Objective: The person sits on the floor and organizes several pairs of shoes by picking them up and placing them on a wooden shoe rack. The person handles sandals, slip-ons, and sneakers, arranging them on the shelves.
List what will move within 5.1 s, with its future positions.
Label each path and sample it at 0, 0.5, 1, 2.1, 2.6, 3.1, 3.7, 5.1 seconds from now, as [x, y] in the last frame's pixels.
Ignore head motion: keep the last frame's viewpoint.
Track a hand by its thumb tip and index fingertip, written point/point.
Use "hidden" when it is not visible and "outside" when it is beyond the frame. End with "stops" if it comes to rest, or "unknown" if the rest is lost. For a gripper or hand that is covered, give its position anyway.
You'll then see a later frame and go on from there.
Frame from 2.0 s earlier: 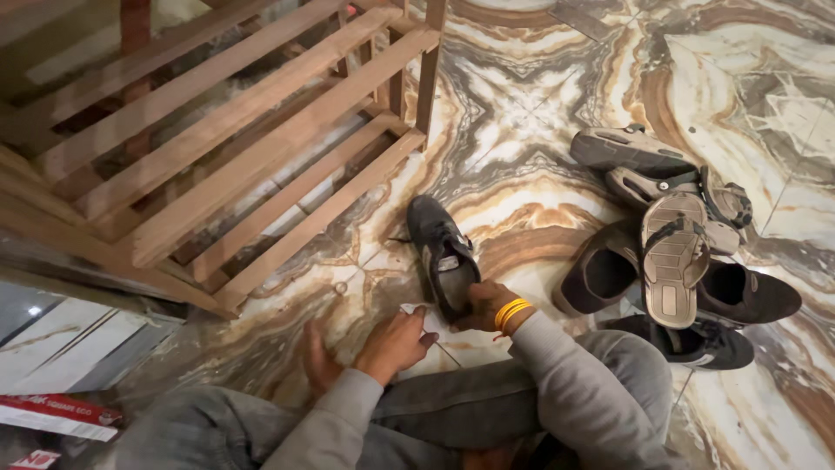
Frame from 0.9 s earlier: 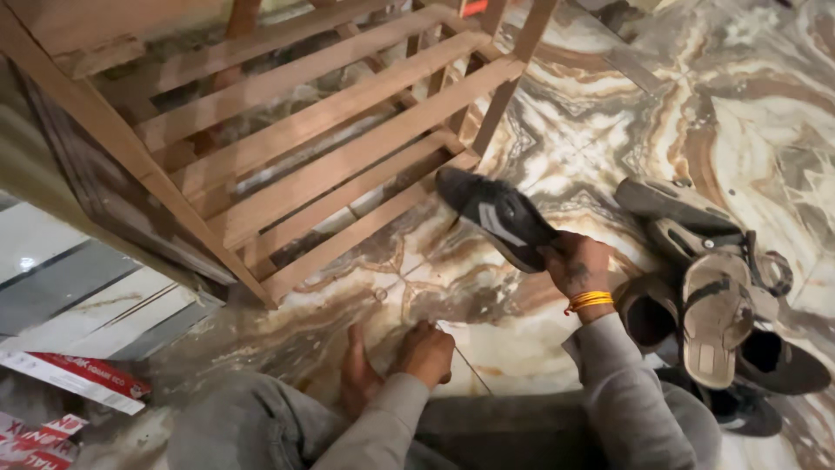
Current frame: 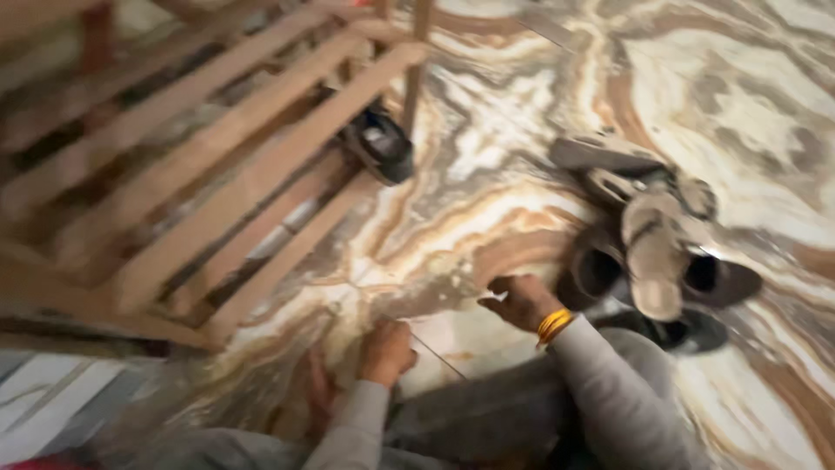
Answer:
black sneaker: [665, 332] [665, 332] [671, 318] [445, 299] [441, 293] [342, 188] [348, 165] [345, 164]
left hand: [405, 352]/[403, 342] [417, 357]/[411, 333] [413, 356]/[405, 335] [409, 309]/[399, 320] [434, 325]/[419, 341] [357, 211]/[346, 223] [343, 169]/[334, 182] [440, 370]/[428, 362]
right hand: [480, 302]/[488, 286] [574, 269]/[581, 262] [673, 319]/[686, 337] [457, 285]/[460, 276] [504, 279]/[515, 286] [483, 303]/[492, 304] [468, 322]/[480, 317] [550, 286]/[560, 277]

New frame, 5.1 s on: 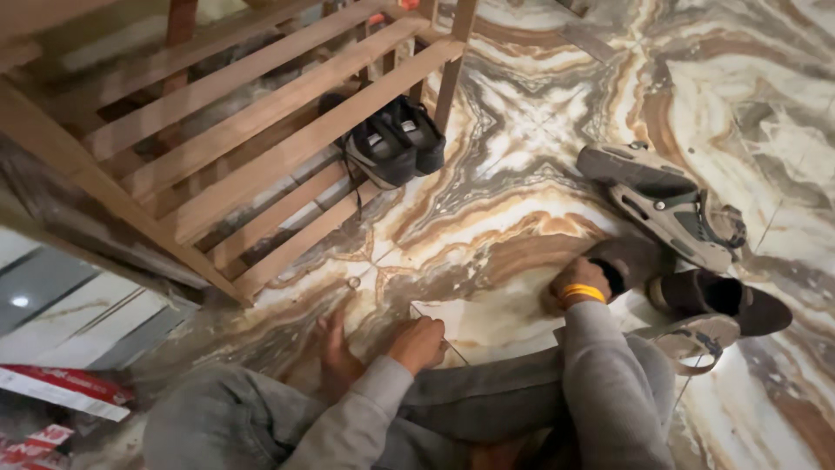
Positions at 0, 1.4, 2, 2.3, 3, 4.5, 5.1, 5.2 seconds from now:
green and beige clog: [672, 225] [587, 197] [473, 258] [466, 260] [293, 226] [256, 230] stops
green and beige clog: [635, 170] [635, 170] [635, 170] [635, 170] [635, 170] [635, 170] [654, 167] [646, 173]
brown slip-on shoe: [611, 270] [588, 267] stops
left hand: [446, 346]/[436, 339] [448, 329]/[446, 332] [466, 292]/[451, 296] [454, 267]/[443, 268] [297, 248]/[273, 250] [499, 328]/[488, 287] [483, 313]/[479, 295] [484, 315]/[481, 298]
right hand: [563, 279]/[574, 272] [610, 211]/[607, 205] [529, 255]/[513, 247] [532, 258]/[526, 253] [528, 273]/[523, 269] [570, 234]/[563, 222] [610, 156]/[616, 132] [597, 165]/[601, 158]

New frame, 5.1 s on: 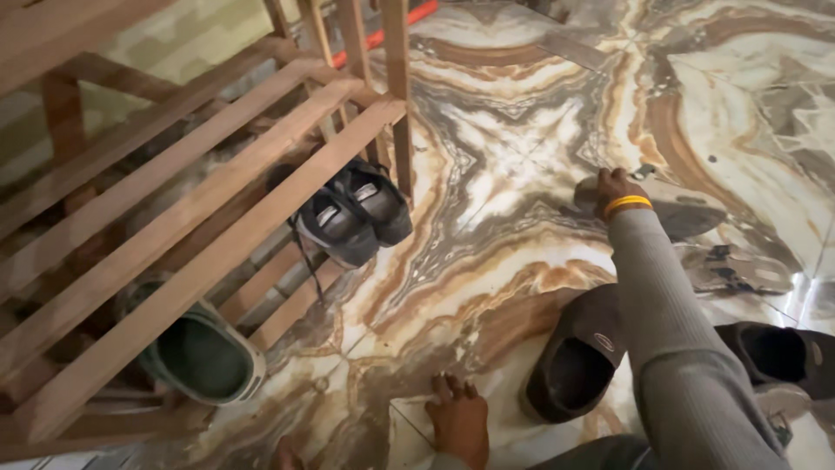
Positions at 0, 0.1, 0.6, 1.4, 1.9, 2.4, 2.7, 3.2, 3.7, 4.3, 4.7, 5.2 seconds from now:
green and beige clog: [652, 206] [643, 214] [637, 251] [482, 294] [439, 381] [444, 376] [444, 376] [448, 369] [456, 374] [453, 369] [406, 349] [256, 313]
left hand: [470, 413]/[464, 387] [470, 416]/[467, 392] [481, 440]/[464, 383] [457, 412]/[450, 390] [429, 400]/[406, 378] [438, 409]/[414, 372] [439, 404]/[413, 371] [439, 404]/[417, 365] [436, 402]/[419, 362] [439, 386]/[425, 392] [399, 384]/[397, 398] [262, 326]/[264, 346]
right hand: [598, 200]/[602, 171] [585, 212]/[589, 201] [593, 264]/[608, 254] [508, 288]/[507, 275] [466, 372]/[479, 362] [465, 381]/[458, 329] [469, 381]/[463, 334] [472, 341]/[477, 331] [486, 331]/[491, 329] [486, 347]/[484, 342] [506, 317]/[511, 318] [484, 352]/[488, 350]

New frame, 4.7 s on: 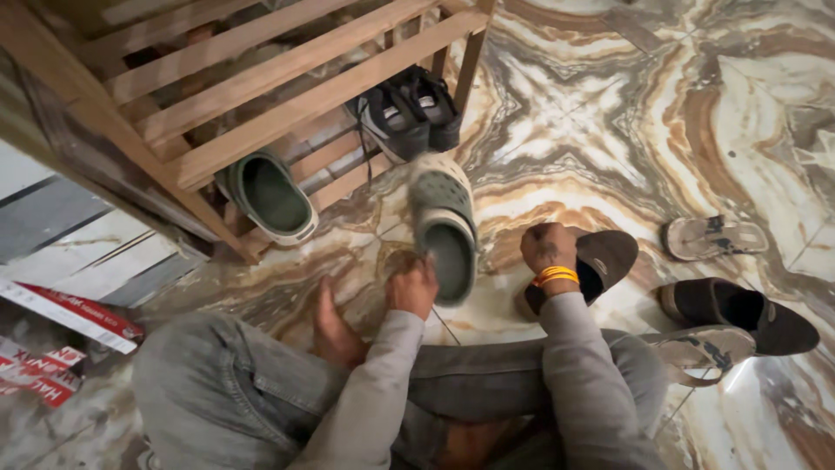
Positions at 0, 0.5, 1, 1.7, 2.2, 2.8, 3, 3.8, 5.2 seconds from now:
green and beige clog: [444, 230] [333, 168] [316, 168] stops
brown slip-on shoe: [738, 313] [738, 313] [738, 313] [738, 313] [738, 313] [738, 313] [738, 313] [691, 295] [504, 207]
brown slip-on shoe: [590, 269] [590, 269] [590, 269] [590, 269] [590, 269] [590, 269] [590, 269] [590, 269] [554, 253]
left hand: [429, 260]/[422, 273] [332, 182]/[328, 201] [307, 178]/[297, 182] [315, 185]/[306, 200] [445, 317]/[442, 310] [440, 308]/[439, 296] [438, 308]/[436, 297] [440, 308]/[434, 302] [441, 247]/[457, 207]
right hand: [529, 229]/[531, 234] [505, 250]/[507, 253] [490, 256]/[495, 260] [481, 263]/[488, 266] [483, 276]/[491, 279] [612, 242]/[612, 243] [639, 239]/[636, 247] [656, 271]/[680, 271] [504, 283]/[517, 277]

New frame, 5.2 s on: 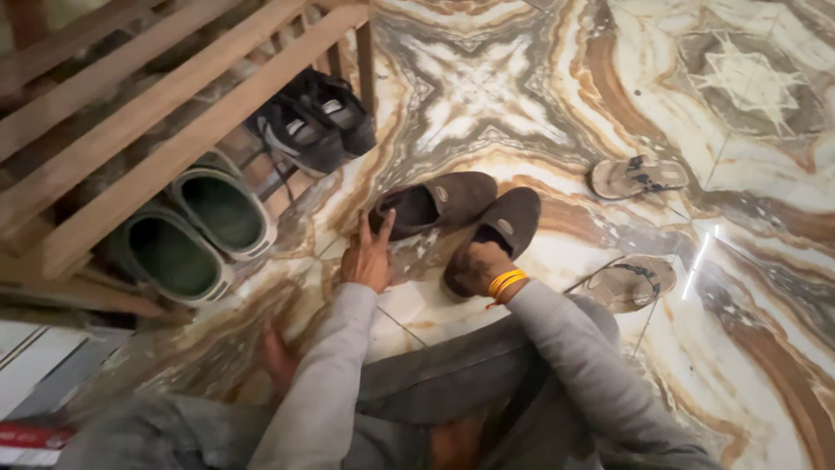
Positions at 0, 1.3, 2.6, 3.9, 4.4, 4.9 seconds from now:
brown slip-on shoe: [433, 205] [431, 224] [422, 236] [409, 230] [409, 231] [378, 231]
brown slip-on shoe: [496, 239] [489, 248] [487, 279] [457, 245] [458, 256] [445, 274]
left hand: [385, 255]/[391, 211] [464, 278]/[435, 268] [438, 280]/[426, 278] [428, 283]/[414, 278] [435, 282]/[425, 274] [405, 279]/[391, 286]
right hand: [457, 276]/[469, 266] [472, 255]/[478, 253] [457, 289]/[462, 295] [439, 302]/[447, 299] [478, 238]/[485, 253] [570, 188]/[562, 194]

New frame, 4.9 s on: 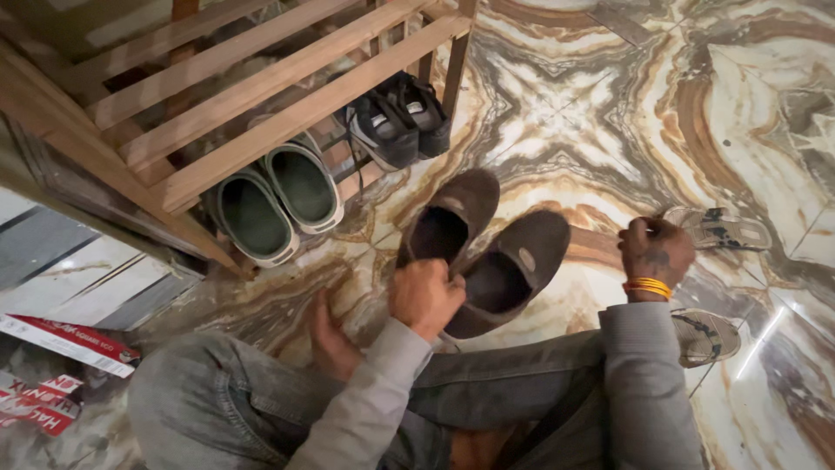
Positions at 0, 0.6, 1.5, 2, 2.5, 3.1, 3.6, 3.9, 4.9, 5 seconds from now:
brown slip-on shoe: [447, 225] [166, 66] [116, 97] [130, 128] [130, 128] [130, 128] [130, 128] [108, 119] [328, 27] [361, 5]
brown slip-on shoe: [509, 274] [285, 72] [228, 76] [318, 102] [452, 199] outside outside outside stops
left hand: [461, 276]/[445, 281] [230, 114]/[203, 128] [263, 111]/[217, 99] [349, 190]/[362, 152] [420, 301]/[438, 275] [375, 288]/[379, 278] [381, 291]/[383, 287] [395, 299]/[404, 295] [399, 62]/[367, 38] [416, 43]/[384, 15]
right hand: [641, 218]/[630, 223] [614, 218]/[610, 224] [566, 236]/[567, 242] [488, 258]/[509, 197] [473, 259]/[466, 228] [441, 38]/outside [407, 25]/outside [167, 197]/[154, 116] [489, 298]/[492, 290] [487, 302]/[490, 291]

